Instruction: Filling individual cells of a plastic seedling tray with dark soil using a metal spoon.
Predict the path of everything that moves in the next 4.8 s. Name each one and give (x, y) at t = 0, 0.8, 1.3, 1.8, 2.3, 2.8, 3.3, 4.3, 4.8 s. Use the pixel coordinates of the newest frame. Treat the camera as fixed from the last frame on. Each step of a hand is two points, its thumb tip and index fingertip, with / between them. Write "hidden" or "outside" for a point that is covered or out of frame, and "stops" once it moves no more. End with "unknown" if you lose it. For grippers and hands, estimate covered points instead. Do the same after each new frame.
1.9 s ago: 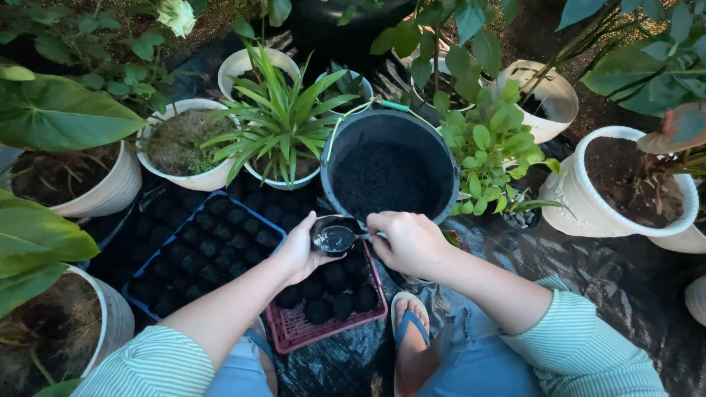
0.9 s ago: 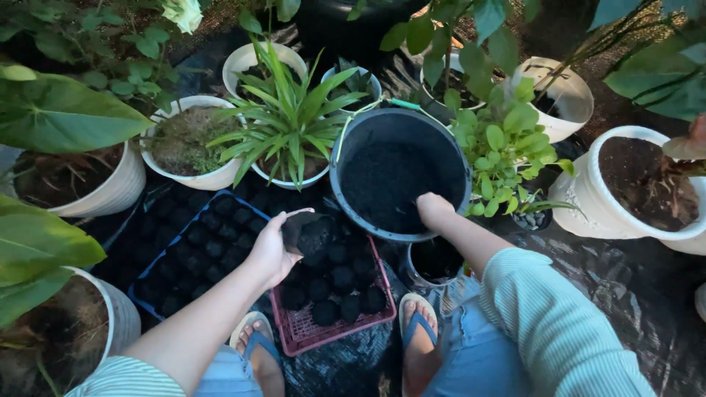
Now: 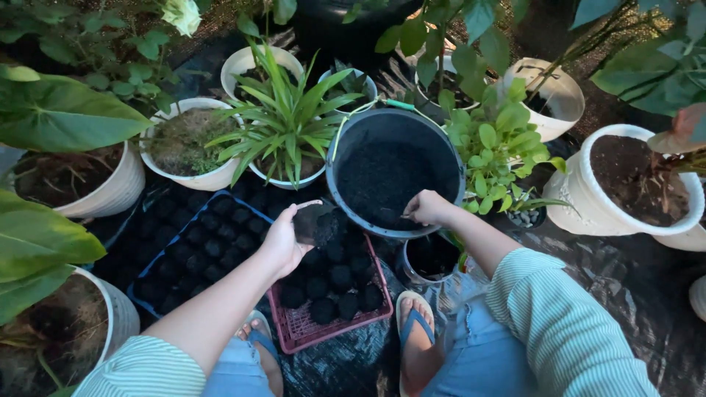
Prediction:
metal spoon: (404, 216) (398, 198) (367, 191) (367, 207) (352, 239) (351, 235) (355, 249) (353, 231) (349, 229)
soil-filled black seedling bag: (316, 225) (355, 210) (344, 195) (331, 225) (332, 238) (330, 236) (333, 242) (324, 227) (322, 220)
left hand: (297, 200)/(317, 199) (336, 194)/(351, 190) (320, 179)/(342, 179) (312, 203)/(332, 213) (322, 217)/(337, 220) (316, 210)/(336, 207) (320, 215)/(344, 218) (308, 207)/(329, 201) (301, 201)/(318, 191)
right hand: (412, 219)/(407, 217) (418, 197)/(411, 197) (390, 223)/(382, 198) (410, 224)/(386, 211) (381, 239)/(375, 242) (380, 242)/(376, 243) (382, 247)/(383, 249) (376, 238)/(373, 241) (366, 241)/(364, 243)

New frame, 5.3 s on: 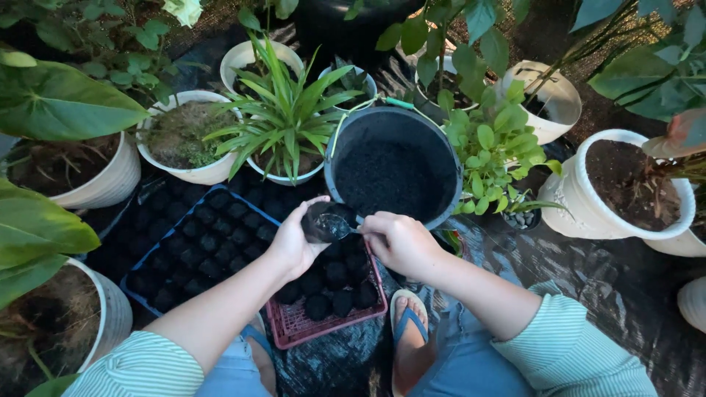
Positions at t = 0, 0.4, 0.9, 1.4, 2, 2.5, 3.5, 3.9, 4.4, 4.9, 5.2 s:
metal spoon: (347, 228) (353, 225) (397, 187) (395, 193) (392, 200) (387, 198) (353, 226) (355, 228) (397, 195) stops
soil-filled black seedling bag: (325, 222) (328, 222) (318, 222) (318, 224) (321, 217) (336, 212) (328, 224) (329, 229) (318, 219) stops
left hand: (306, 199)/(327, 194) (308, 199)/(330, 194) (297, 200)/(315, 201) (298, 202)/(318, 198) (302, 199)/(319, 196) (314, 196)/(331, 195) (313, 202)/(332, 210) (315, 210)/(330, 214) (300, 201)/(316, 197) stops
right hand: (370, 237)/(368, 243) (373, 234)/(371, 238) (415, 195)/(407, 192) (394, 213)/(393, 213) (406, 203)/(402, 200) (408, 201)/(401, 197) (379, 232)/(371, 229) (377, 233)/(373, 230) (422, 208)/(410, 199) (433, 210)/(429, 215) (434, 208)/(429, 212)

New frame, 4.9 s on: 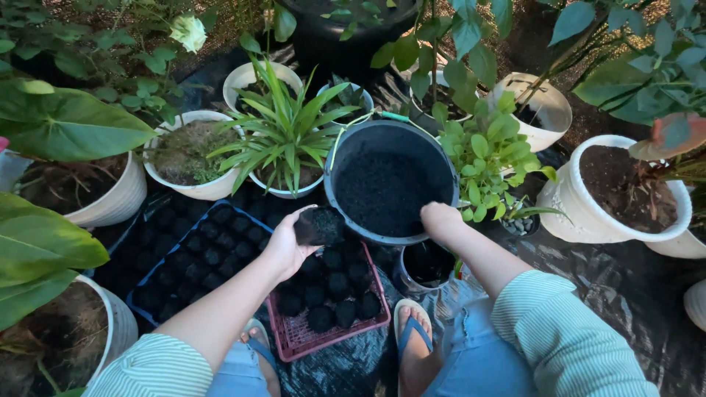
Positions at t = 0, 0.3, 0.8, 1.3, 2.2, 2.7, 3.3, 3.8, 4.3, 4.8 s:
metal spoon: (397, 200) (396, 198) (395, 194) (352, 242) (349, 231) (376, 189) (391, 159) (368, 200) (377, 222) (392, 222)
soil-filled black seedling bag: (318, 227) (321, 225) (322, 225) (333, 243) (325, 225) (331, 214) (370, 197) (371, 253) (331, 303) (311, 322)
left hand: (300, 209)/(317, 202) (302, 210)/(318, 202) (306, 208)/(321, 205) (323, 218)/(334, 224) (310, 209)/(327, 202) (309, 198)/(324, 188) (340, 189)/(351, 180) (366, 279)/(357, 212) (331, 319)/(316, 269) (309, 338)/(308, 303)
right hand: (433, 217)/(429, 222) (434, 215)/(429, 220) (416, 201)/(411, 197) (374, 238)/(376, 242) (375, 235)/(373, 241) (363, 238)/(366, 208) (366, 216)/(389, 159) (364, 262)/(365, 197) (380, 281)/(373, 219) (398, 271)/(387, 221)

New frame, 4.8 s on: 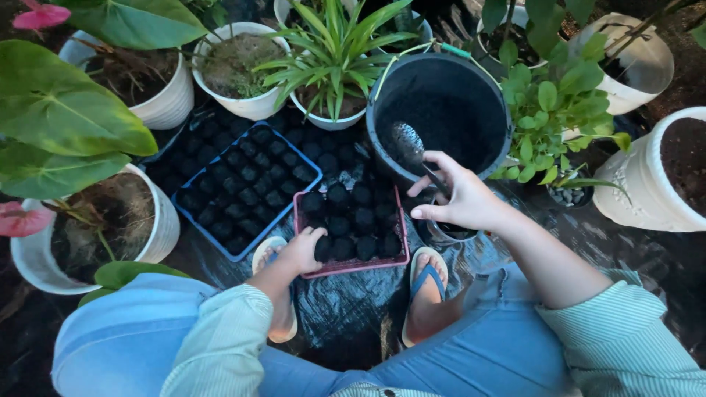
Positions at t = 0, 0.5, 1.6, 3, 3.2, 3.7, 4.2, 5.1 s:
metal spoon: (421, 162) (415, 162) (428, 157) (443, 141) (445, 142) (444, 143) (448, 143) (444, 129)
left hand: (320, 268)/(324, 236) (319, 266)/(318, 241) (332, 244)/(325, 234) (442, 223)/(452, 212) (443, 229)/(444, 224) (438, 223)/(441, 220) (435, 216)/(437, 211) (414, 160)/(406, 135)
right hand: (417, 215)/(416, 161) (417, 212)/(413, 161) (426, 196)/(423, 164) (442, 171)/(438, 161) (444, 171)/(439, 161) (446, 173)/(441, 162) (450, 171)/(446, 163) (429, 173)/(436, 158)

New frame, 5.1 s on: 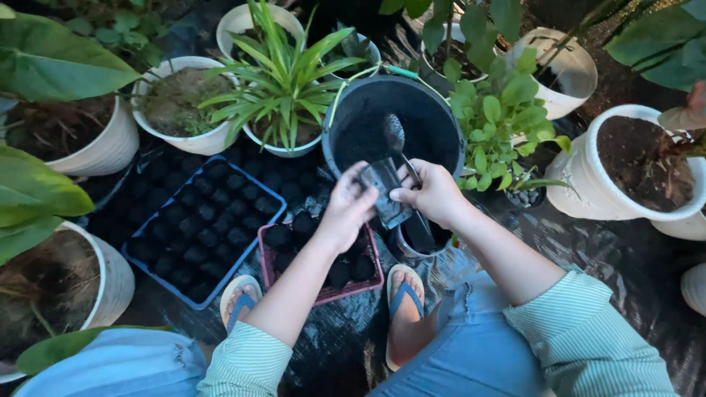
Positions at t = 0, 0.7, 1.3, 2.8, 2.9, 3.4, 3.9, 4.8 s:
metal spoon: (402, 154) (397, 157) (396, 160) (413, 155) (412, 155) (403, 151) (388, 156) (370, 166)
empty black seedling bag: (386, 190) (373, 174) (370, 186) (390, 178) (388, 177) (375, 176) (356, 179) (361, 202)
small gray-blue plastic packet: (370, 182) (362, 192) hidden (238, 217) (238, 217) (235, 219) stops
left hand: (378, 189)/(366, 164) (379, 198)/(362, 169) (359, 203)/(352, 174) (240, 207)/(223, 200) (253, 184)/(243, 174) (364, 168)/(360, 166) (338, 184)/(349, 171) (345, 212)/(358, 201)
right hand: (393, 199)/(398, 182) (391, 195)/(393, 186) (395, 188)/(393, 188) (408, 179)/(406, 180) (406, 179)/(404, 178) (392, 176)/(389, 176) (375, 183)/(374, 178) (380, 202)/(373, 192)

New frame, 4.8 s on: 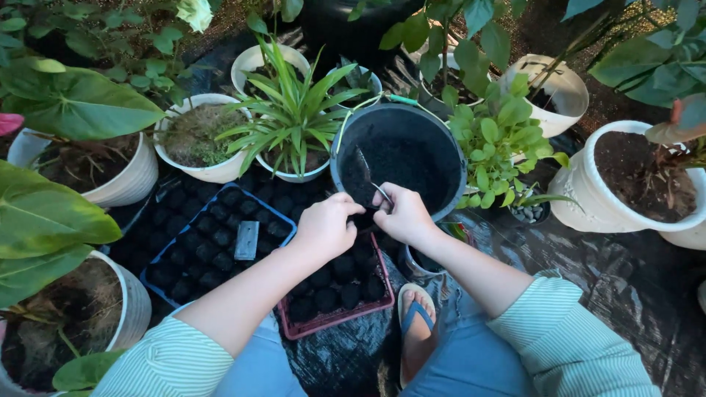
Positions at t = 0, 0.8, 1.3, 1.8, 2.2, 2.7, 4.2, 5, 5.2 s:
metal spoon: (372, 183) (393, 187) hidden hidden hidden hidden hidden hidden hidden
empty black seedling bag: (364, 216) (343, 214) (341, 211) (335, 223) (352, 239) (357, 272) (342, 231) (338, 233) (331, 234)
left hand: (349, 226)/(361, 216) (323, 220)/(341, 206) (323, 218)/(341, 203) (320, 225)/(340, 211) (344, 251)/(349, 240) (343, 272)/(337, 280) (332, 206)/(347, 211) (330, 205)/(344, 212) (328, 212)/(340, 213)
right hand: (382, 217)/(375, 207) (409, 196)/(399, 190) (391, 212)/(391, 212) (364, 228)/(347, 234) (371, 244)/(368, 250) (376, 280)/(375, 280) (356, 251)/(355, 244) (349, 248)/(341, 232) (344, 240)/(337, 239)

